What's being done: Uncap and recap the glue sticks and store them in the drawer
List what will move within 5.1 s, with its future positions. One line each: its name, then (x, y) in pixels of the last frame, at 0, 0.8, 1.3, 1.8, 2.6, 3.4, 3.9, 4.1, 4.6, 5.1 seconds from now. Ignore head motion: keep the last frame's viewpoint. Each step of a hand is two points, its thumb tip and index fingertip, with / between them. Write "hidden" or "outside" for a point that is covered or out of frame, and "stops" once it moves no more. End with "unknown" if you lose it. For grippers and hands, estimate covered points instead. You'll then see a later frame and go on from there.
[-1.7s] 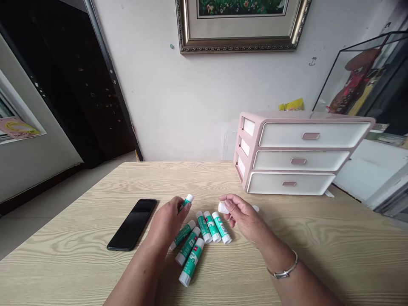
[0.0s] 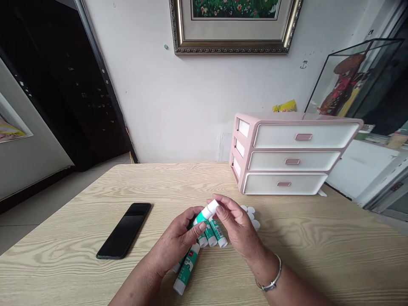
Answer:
green and white glue stick: (201, 219) (185, 224) (166, 225) (157, 228) (160, 208) (146, 217) (147, 219) (147, 221) (147, 229) (147, 229)
green and white glue stick: (177, 239) (177, 239) (177, 239) (177, 239) (177, 239) (177, 239) (177, 239) (177, 239) (180, 234) (181, 223)
white glue stick cap: (213, 207) (190, 217) (169, 211) (159, 213) (165, 201) (149, 213) (150, 215) (150, 215) stops
white glue stick cap: hidden (235, 219) hidden hidden hidden hidden (236, 220) (235, 216) (232, 219) (215, 212)
left hand: (207, 223)/(211, 214) (206, 220)/(210, 221) (177, 202)/(181, 226) (173, 200)/(174, 222) (173, 199)/(171, 212) (146, 219)/(145, 215) (147, 218)/(145, 216) (164, 215)/(163, 214) (178, 237)/(178, 235) (189, 223)/(189, 224)
right hand: (218, 207)/(212, 197) (206, 228)/(197, 207) (214, 215)/(208, 209) (214, 213)/(208, 210) (216, 211)/(210, 210) (231, 200)/(227, 196) (237, 213)/(233, 207) (237, 216)/(231, 211) (234, 222)/(227, 218) (216, 213)/(211, 206)

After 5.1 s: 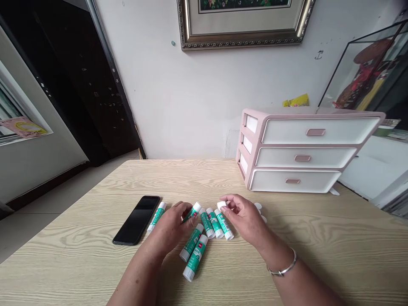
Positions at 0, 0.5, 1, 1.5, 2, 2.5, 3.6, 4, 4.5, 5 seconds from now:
green and white glue stick: (190, 214) (199, 217) (200, 217) (195, 222) (182, 223) hidden (168, 213) (161, 217) stops
green and white glue stick: (192, 242) (192, 242) (192, 242) (192, 242) (192, 242) (192, 242) (192, 242) (192, 242) (194, 235) (194, 219)
white glue stick cap: (222, 206) (214, 207) (210, 212) (203, 218) (185, 211) hidden (171, 207) (166, 207) stops
white glue stick cap: hidden hidden (247, 215) (247, 215) (247, 215) (247, 215) (247, 215) (245, 212) (240, 209) (218, 206)
left hand: (196, 216)/(196, 216) (205, 220)/(209, 212) (207, 220)/(212, 212) (209, 218)/(203, 226) (187, 206)/(186, 227) (188, 201)/(185, 221) (169, 214)/(163, 217) (191, 215)/(185, 222) (193, 239)/(191, 238) (199, 220)/(196, 221)
right hand: (222, 207)/(218, 200) (218, 210)/(213, 201) (215, 214)/(208, 202) (208, 230)/(203, 208) (221, 213)/(218, 204) (224, 208)/(220, 202) (248, 197)/(244, 195) (246, 213)/(240, 208) (240, 210)/(234, 207) (220, 203)/(218, 197)

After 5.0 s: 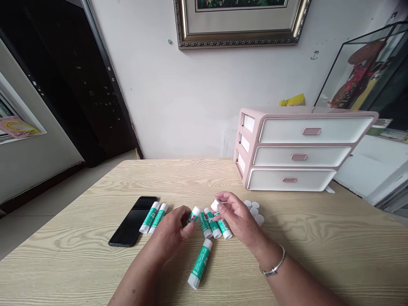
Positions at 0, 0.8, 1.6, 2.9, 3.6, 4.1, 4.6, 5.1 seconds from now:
green and white glue stick: (191, 219) (200, 219) hidden (167, 228) (170, 211) (173, 215) (167, 218) (167, 218)
green and white glue stick: (200, 263) (200, 263) (200, 263) (200, 263) (200, 263) (200, 263) (200, 263) (201, 253)
white glue stick cap: (215, 206) (206, 211) hidden (174, 212) (177, 204) (174, 209) (169, 209) (169, 209)
left hand: (197, 220)/(193, 221) (202, 222)/(205, 222) unknown
right hand: (218, 202)/(215, 196) (210, 212)/(205, 204) (214, 211)/(210, 205) (215, 209)/(210, 210) (220, 203)/(216, 204) (249, 187)/(245, 186) (248, 202)/(244, 195) (246, 203)/(238, 197)

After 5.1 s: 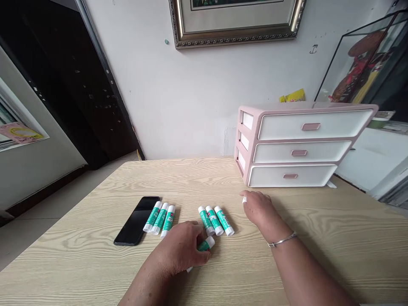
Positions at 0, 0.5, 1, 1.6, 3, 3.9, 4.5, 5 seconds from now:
green and white glue stick: (202, 249) (195, 226) (199, 224) (197, 221) (177, 224) (180, 215) (176, 218) (170, 222)
green and white glue stick: (224, 221) (224, 221) (224, 221) (224, 221) (224, 221) (222, 218) (219, 214) (206, 220)
white glue stick cap: (244, 200) (217, 202) (212, 207) (205, 213) (181, 213) (181, 210) (178, 211) (175, 212)
left hand: (204, 253)/(199, 249) (201, 219)/(201, 224) (207, 221)/(207, 226) (207, 224)/(208, 222) (181, 207)/(180, 232) (181, 216)/(178, 217) (193, 213)/(191, 219) (214, 226)/(214, 210)
right hand: (247, 200)/(240, 195) (218, 202)/(214, 195) (214, 208)/(209, 200) (208, 218)/(202, 204) (217, 207)/(212, 203) (222, 212)/(219, 212) (218, 213)/(216, 193) (208, 218)/(204, 203)

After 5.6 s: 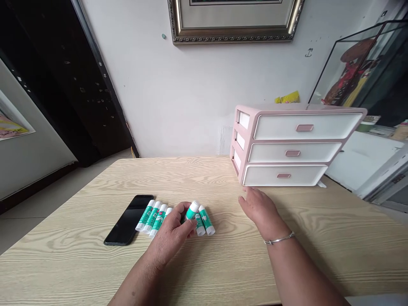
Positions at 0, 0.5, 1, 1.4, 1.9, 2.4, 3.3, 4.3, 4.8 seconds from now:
green and white glue stick: (190, 215) (193, 217) (198, 221) (196, 224) (186, 216) (177, 221) (175, 210) (180, 217) (175, 214)
white glue stick cap: (235, 202) (223, 202) (208, 213) (203, 220) (189, 204) (181, 207) (179, 204) (181, 210) (176, 211)
left hand: (198, 219)/(198, 211) (198, 223)/(201, 216) (198, 229)/(206, 222) (201, 230)/(209, 226) (193, 217)/(196, 218) (180, 205)/(186, 224) (184, 202)/(180, 222) (179, 217)/(176, 218) (201, 222)/(200, 212)
right hand: (243, 197)/(244, 192) (223, 203)/(217, 191) (209, 208)/(207, 194) (204, 217)/(199, 200) (224, 197)/(215, 191) (220, 200)/(211, 198) (218, 199)/(210, 199) (241, 202)/(240, 197) (247, 209)/(236, 201)

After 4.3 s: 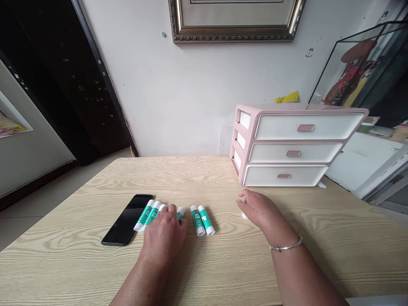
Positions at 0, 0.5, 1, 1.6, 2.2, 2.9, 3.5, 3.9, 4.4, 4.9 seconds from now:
green and white glue stick: (198, 220) (197, 220) (193, 221) (192, 208) (199, 217) (190, 227) (186, 226) (189, 219) (188, 222) (185, 223)
green and white glue stick: (206, 220) (206, 220) (206, 220) (206, 220) hidden hidden (245, 195) (250, 193) (256, 192) (252, 193)
white glue stick cap: (245, 215) (243, 210) (218, 208) (212, 204) (210, 206) (196, 216) (191, 219) (194, 213) (192, 214) (189, 211)
left hand: (179, 217)/(176, 218) (201, 223)/(200, 212) (197, 224)/(195, 218) (194, 208)/(194, 203) (196, 218)/(202, 209) (195, 209)/(196, 231) (191, 213)/(187, 232) (198, 213)/(190, 227) (192, 220)/(188, 223) (192, 217)/(190, 221)
right hand: (241, 202)/(240, 197) (247, 209)/(235, 201) (221, 208)/(213, 199) (213, 203)/(209, 194) (212, 205)/(206, 191) (227, 193)/(225, 182) (247, 185)/(242, 181) (251, 190)/(250, 186) (255, 194)/(254, 189) (254, 195)/(250, 188)

